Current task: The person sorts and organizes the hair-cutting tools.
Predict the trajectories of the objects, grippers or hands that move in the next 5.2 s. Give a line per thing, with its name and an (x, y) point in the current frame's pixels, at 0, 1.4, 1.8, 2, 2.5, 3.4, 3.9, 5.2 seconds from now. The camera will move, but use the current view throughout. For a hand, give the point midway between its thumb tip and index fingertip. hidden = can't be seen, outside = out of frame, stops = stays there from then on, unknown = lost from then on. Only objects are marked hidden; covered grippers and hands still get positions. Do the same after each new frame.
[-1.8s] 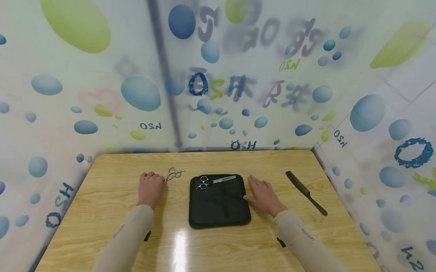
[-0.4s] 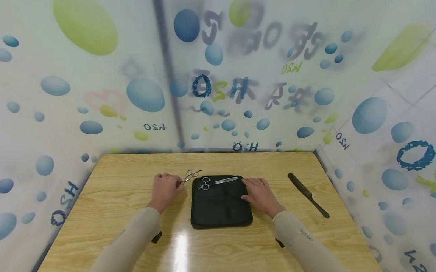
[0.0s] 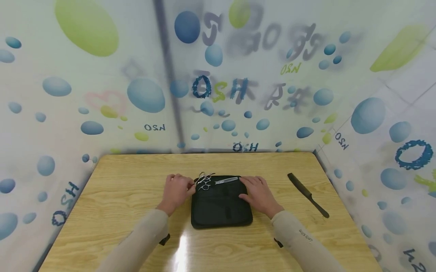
silver hair-cutting scissors: (198, 181) (222, 196) (224, 198) (224, 200) (225, 202) (235, 195) (243, 194) (247, 195)
left hand: (190, 187) (215, 197) (217, 198) (218, 199) (220, 201) (196, 193) (193, 202) (194, 210)
right hand: (236, 187) (222, 193) (223, 197) (223, 200) (224, 205) (235, 199) (243, 198) (247, 198)

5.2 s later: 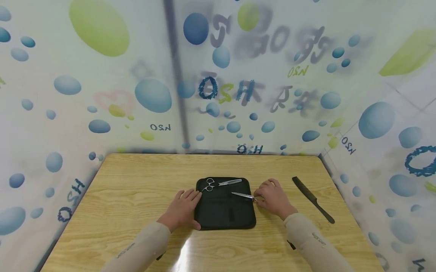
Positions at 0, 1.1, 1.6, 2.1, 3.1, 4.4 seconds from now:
silver hair-cutting scissors: (251, 197) (247, 193) (246, 193) (244, 192) (236, 193) (233, 193)
right hand: (251, 200) (248, 193) (246, 193) (244, 192) (237, 192) (240, 191)

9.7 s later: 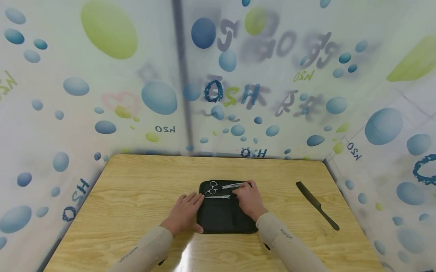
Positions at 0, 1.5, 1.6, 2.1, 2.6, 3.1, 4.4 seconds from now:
black comb with handle: (317, 205) (317, 205) (309, 199) (317, 207) (319, 207) (316, 206) (300, 202)
left hand: (200, 214) (190, 210) (188, 209) unknown
right hand: (232, 194) (301, 198) (305, 200) (316, 210) (319, 213) (314, 211) (303, 208)

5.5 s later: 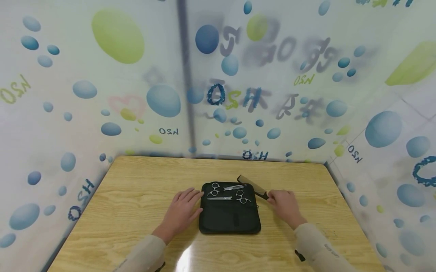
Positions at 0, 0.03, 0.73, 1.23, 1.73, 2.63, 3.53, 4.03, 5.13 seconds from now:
black comb with handle: (260, 192) (259, 192) (241, 198) (232, 201) (227, 205) (224, 206) (222, 208) (215, 211) (205, 216)
left hand: (199, 201) (200, 201) (206, 201) (210, 200) (213, 203) (214, 206) (211, 207) (205, 206) (193, 211)
right hand: (265, 200) (264, 200) (248, 204) (239, 206) (235, 210) (231, 213) (231, 211) (239, 201) (252, 210)

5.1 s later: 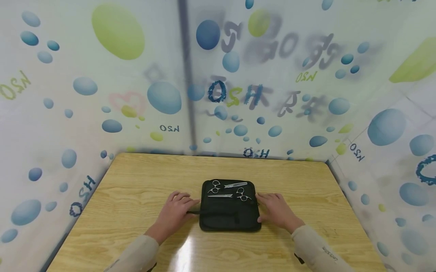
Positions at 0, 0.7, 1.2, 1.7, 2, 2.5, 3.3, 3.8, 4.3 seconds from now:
black comb with handle: (205, 213) (203, 216) (203, 217) (207, 218) (210, 218) (213, 217) (218, 216) (222, 216) (224, 216)
left hand: (193, 209) (193, 213) (195, 214) (197, 215) (198, 215) (201, 215) (204, 214) (208, 214) (210, 215)

